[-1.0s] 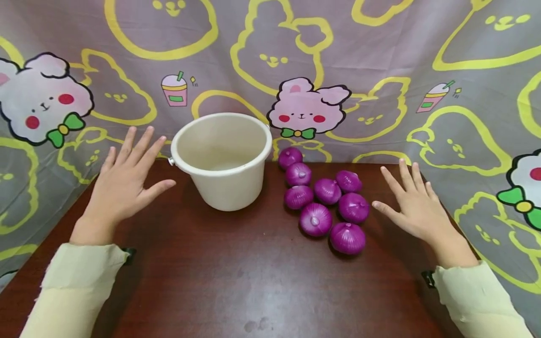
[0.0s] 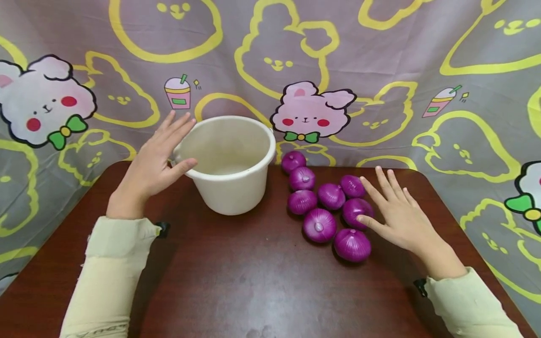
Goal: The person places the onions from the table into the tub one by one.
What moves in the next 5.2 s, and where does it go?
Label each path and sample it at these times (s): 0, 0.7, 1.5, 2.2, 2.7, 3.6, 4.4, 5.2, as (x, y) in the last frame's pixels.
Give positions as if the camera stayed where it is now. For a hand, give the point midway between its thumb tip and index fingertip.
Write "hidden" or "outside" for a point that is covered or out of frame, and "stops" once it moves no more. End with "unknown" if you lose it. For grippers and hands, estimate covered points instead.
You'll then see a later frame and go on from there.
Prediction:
purple onion: (352, 245) (352, 245) (352, 245) (352, 245) (352, 245) (346, 243) (346, 230) (340, 208)
left hand: (197, 140) (201, 141) (209, 148) (207, 149) (202, 150) (197, 150) unknown

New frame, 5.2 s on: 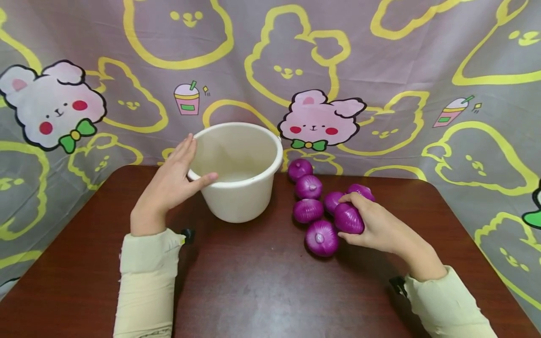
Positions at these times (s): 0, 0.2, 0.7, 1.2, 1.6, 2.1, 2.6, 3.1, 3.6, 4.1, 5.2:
purple onion: (349, 219) (347, 213) (346, 196) (344, 184) (343, 178) (338, 168) (327, 162) (320, 161) (305, 165) (289, 171) (253, 154)
right hand: (340, 220) (338, 215) (337, 197) (334, 184) (334, 177) (328, 167) (318, 161) (309, 160) (290, 163) (275, 170) (240, 151)

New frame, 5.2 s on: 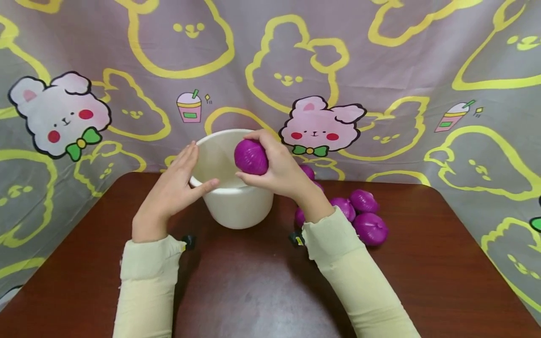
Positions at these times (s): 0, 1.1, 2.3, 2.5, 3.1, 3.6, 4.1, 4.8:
purple onion: (251, 158) (244, 185) stops
right hand: (240, 157) (239, 162) (270, 190) unknown

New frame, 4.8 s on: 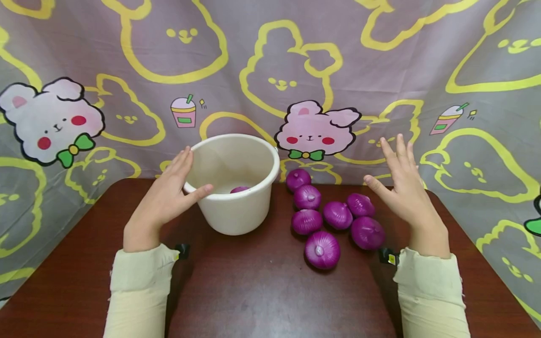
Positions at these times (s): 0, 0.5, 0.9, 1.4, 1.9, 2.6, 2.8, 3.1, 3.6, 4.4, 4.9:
right hand: (373, 158) (373, 162) (365, 169) (356, 178) (350, 189) (344, 195) (345, 197) (346, 200) (347, 202) (351, 200) (357, 196)

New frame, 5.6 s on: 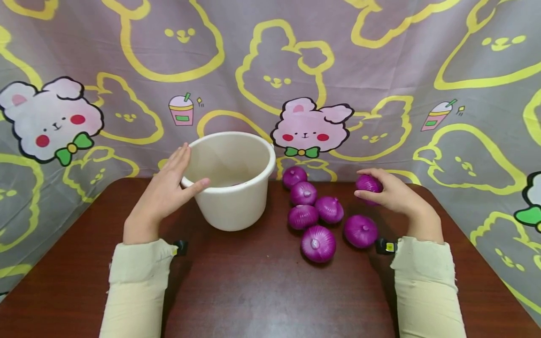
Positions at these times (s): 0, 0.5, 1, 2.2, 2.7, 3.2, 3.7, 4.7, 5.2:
purple onion: (369, 188) (372, 185) (371, 182) (363, 178) (355, 181) (343, 182) (335, 183) (306, 185) (292, 177)
right hand: (357, 184) (358, 181) (357, 179) (348, 176) (340, 180) (327, 183) (318, 185) (291, 186) (275, 178)

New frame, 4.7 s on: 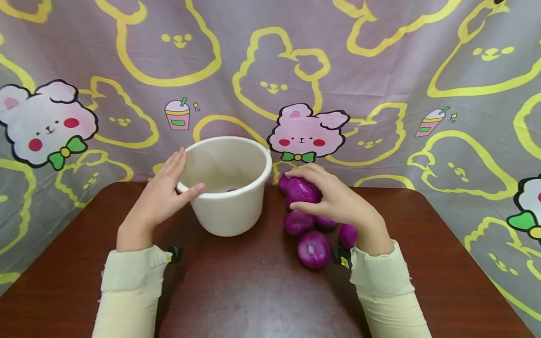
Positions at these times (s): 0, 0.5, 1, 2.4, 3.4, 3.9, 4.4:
purple onion: (303, 192) (288, 184) (273, 173) (240, 164) (229, 187) stops
right hand: (287, 192) (271, 185) (256, 175) (222, 165) (221, 166) (225, 166) (232, 173)

